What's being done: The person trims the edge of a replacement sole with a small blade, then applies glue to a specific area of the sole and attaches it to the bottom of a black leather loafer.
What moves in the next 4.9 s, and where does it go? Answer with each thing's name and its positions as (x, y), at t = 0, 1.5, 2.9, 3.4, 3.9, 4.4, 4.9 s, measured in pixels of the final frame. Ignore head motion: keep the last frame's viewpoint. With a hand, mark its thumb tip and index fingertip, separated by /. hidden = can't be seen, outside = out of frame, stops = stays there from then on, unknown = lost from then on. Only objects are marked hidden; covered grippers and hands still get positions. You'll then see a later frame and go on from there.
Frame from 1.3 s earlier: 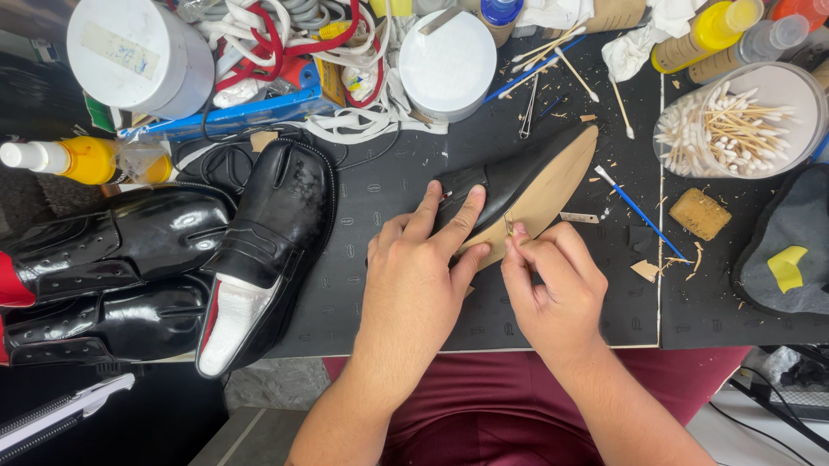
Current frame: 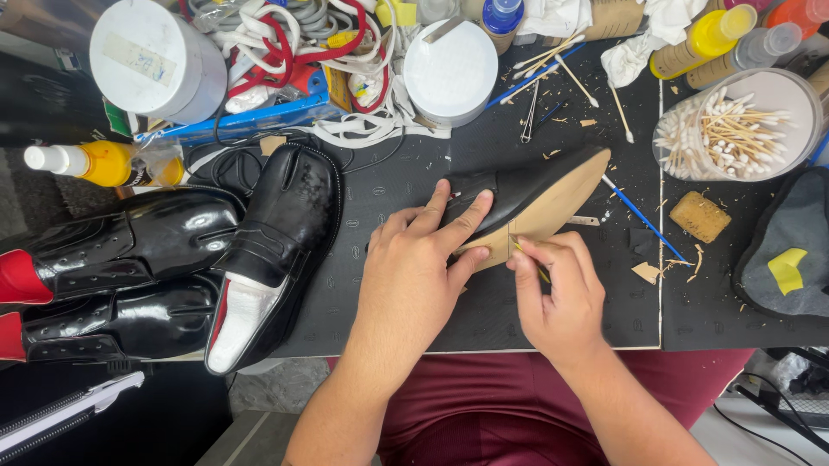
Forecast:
black leather loafer with tan sole: (508, 214) (498, 212) (493, 215) (490, 208) (493, 205) (494, 205) (496, 230)
small blade with yellow grip: (528, 256) hidden (563, 188) (555, 181) (526, 171) (524, 177) (525, 216)
left hand: (485, 255)/(489, 195) (492, 248)/(515, 218) (500, 175)/(496, 165) (500, 164)/(495, 156) (510, 153)/(498, 149) (509, 155)/(498, 151) (498, 223)/(501, 211)
right hand: (518, 252)/(522, 243) (534, 232)/(535, 226) (546, 193)/(554, 176) (540, 176)/(538, 167) (530, 174)/(531, 161) (531, 178)/(528, 167) (529, 214)/(537, 204)

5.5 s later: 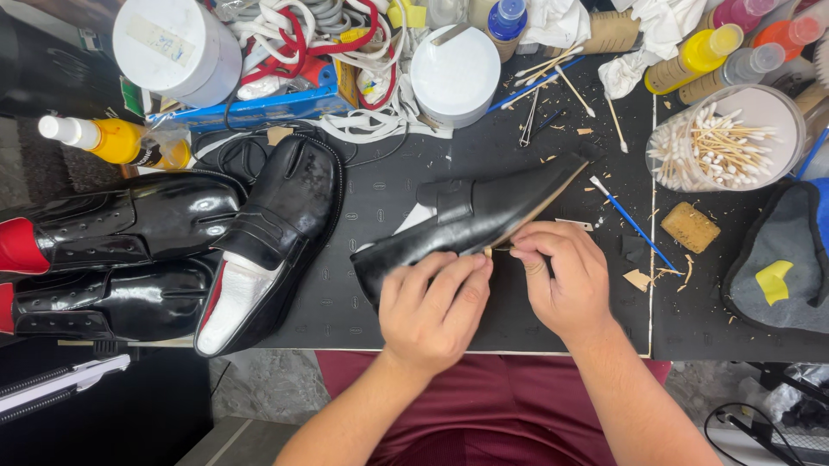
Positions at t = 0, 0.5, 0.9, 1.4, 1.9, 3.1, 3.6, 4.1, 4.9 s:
black leather loafer with tan sole: (469, 225) (475, 216) (479, 216) (478, 216) (479, 215) (480, 213) (477, 215) (483, 225) (487, 225)
small blade with yellow grip: (504, 250) (500, 248) (498, 246) (498, 245) (497, 246) (499, 246) (563, 214) (578, 186) (587, 175)
left hand: (482, 271)/(486, 259) (475, 256)/(476, 249) (479, 260)/(480, 253) (478, 262)/(478, 257) (479, 263)/(480, 256) (478, 263)/(478, 258) (478, 244)/(468, 243) (484, 228)/(486, 221) (474, 285)/(453, 274)
right hand: (513, 245)/(526, 244) (509, 250)/(522, 244) (503, 248)/(518, 244) (504, 249)/(514, 242) (502, 247)/(514, 244) (509, 251)/(519, 244) (555, 212)/(580, 212) (574, 191)/(592, 204) (587, 182)/(595, 197)

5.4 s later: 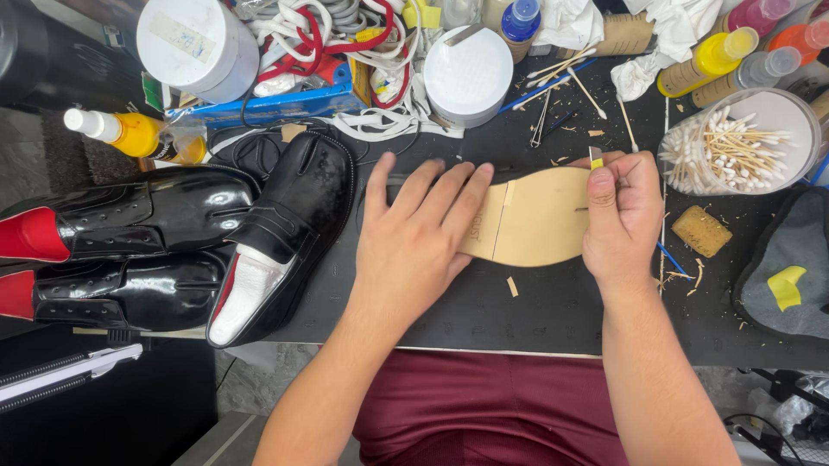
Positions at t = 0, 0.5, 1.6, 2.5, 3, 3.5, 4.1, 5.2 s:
small blade with yellow grip: (596, 160) (536, 205) (508, 198) stops
left hand: (467, 252)/(487, 163) (462, 251)/(469, 163) stops
right hand: (597, 166)/(599, 177) (525, 204)/(529, 193) (518, 204)/(513, 189) (518, 210)/(515, 203) (524, 209)/(524, 204) (519, 214)/(522, 215) (522, 223)/(522, 220) (520, 208)/(518, 198)

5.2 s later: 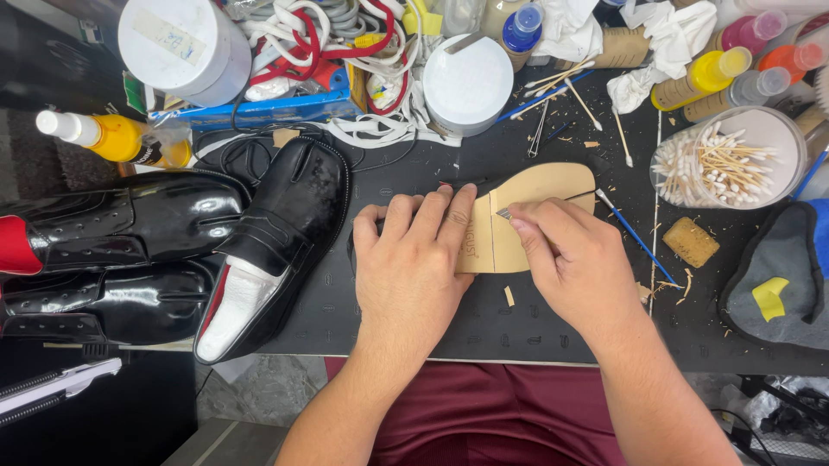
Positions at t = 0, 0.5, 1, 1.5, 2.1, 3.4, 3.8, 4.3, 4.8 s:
right hand: (518, 223)/(515, 212) (512, 221)/(509, 207) (518, 230)/(522, 227) (524, 234)/(527, 230) (525, 243)/(521, 231) (530, 226)/(531, 224) (528, 224)/(519, 217) (529, 236)/(515, 220) (533, 243)/(516, 226)

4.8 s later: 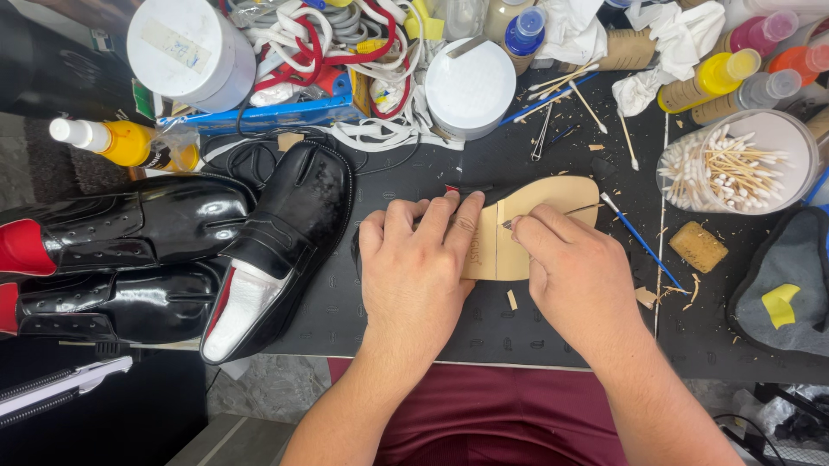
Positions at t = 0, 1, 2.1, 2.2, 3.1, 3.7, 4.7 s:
right hand: (535, 248)/(517, 231) (521, 237)/(526, 235) (519, 233)/(524, 230) (520, 232)/(525, 229) (519, 228)/(520, 221) (535, 244)/(516, 227) (522, 230)/(524, 229)

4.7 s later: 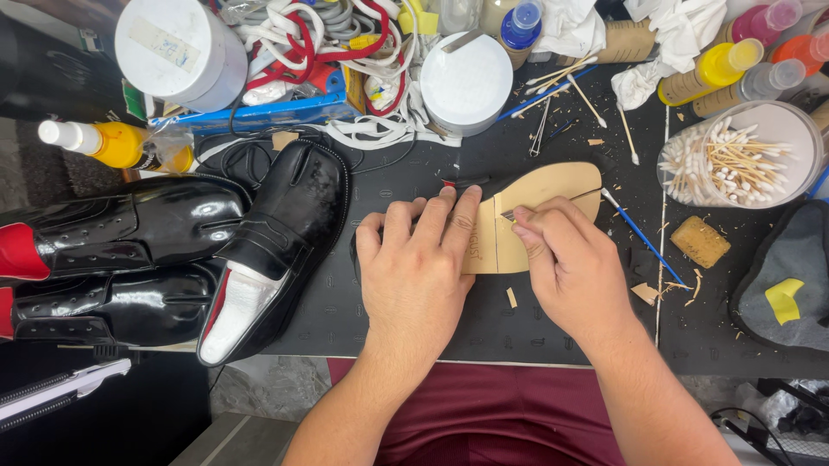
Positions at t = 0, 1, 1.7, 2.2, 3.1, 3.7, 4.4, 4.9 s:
small blade with yellow grip: (510, 216) (508, 227) (510, 220) (505, 218) (509, 231) (514, 221) (512, 226) (529, 224)
right hand: (522, 227)/(524, 226) (531, 246)/(514, 233) (528, 232)/(521, 225) (520, 226)/(515, 221) (521, 239)/(518, 233) (521, 226)/(522, 221) (520, 235)/(526, 237) (535, 229)/(537, 223)

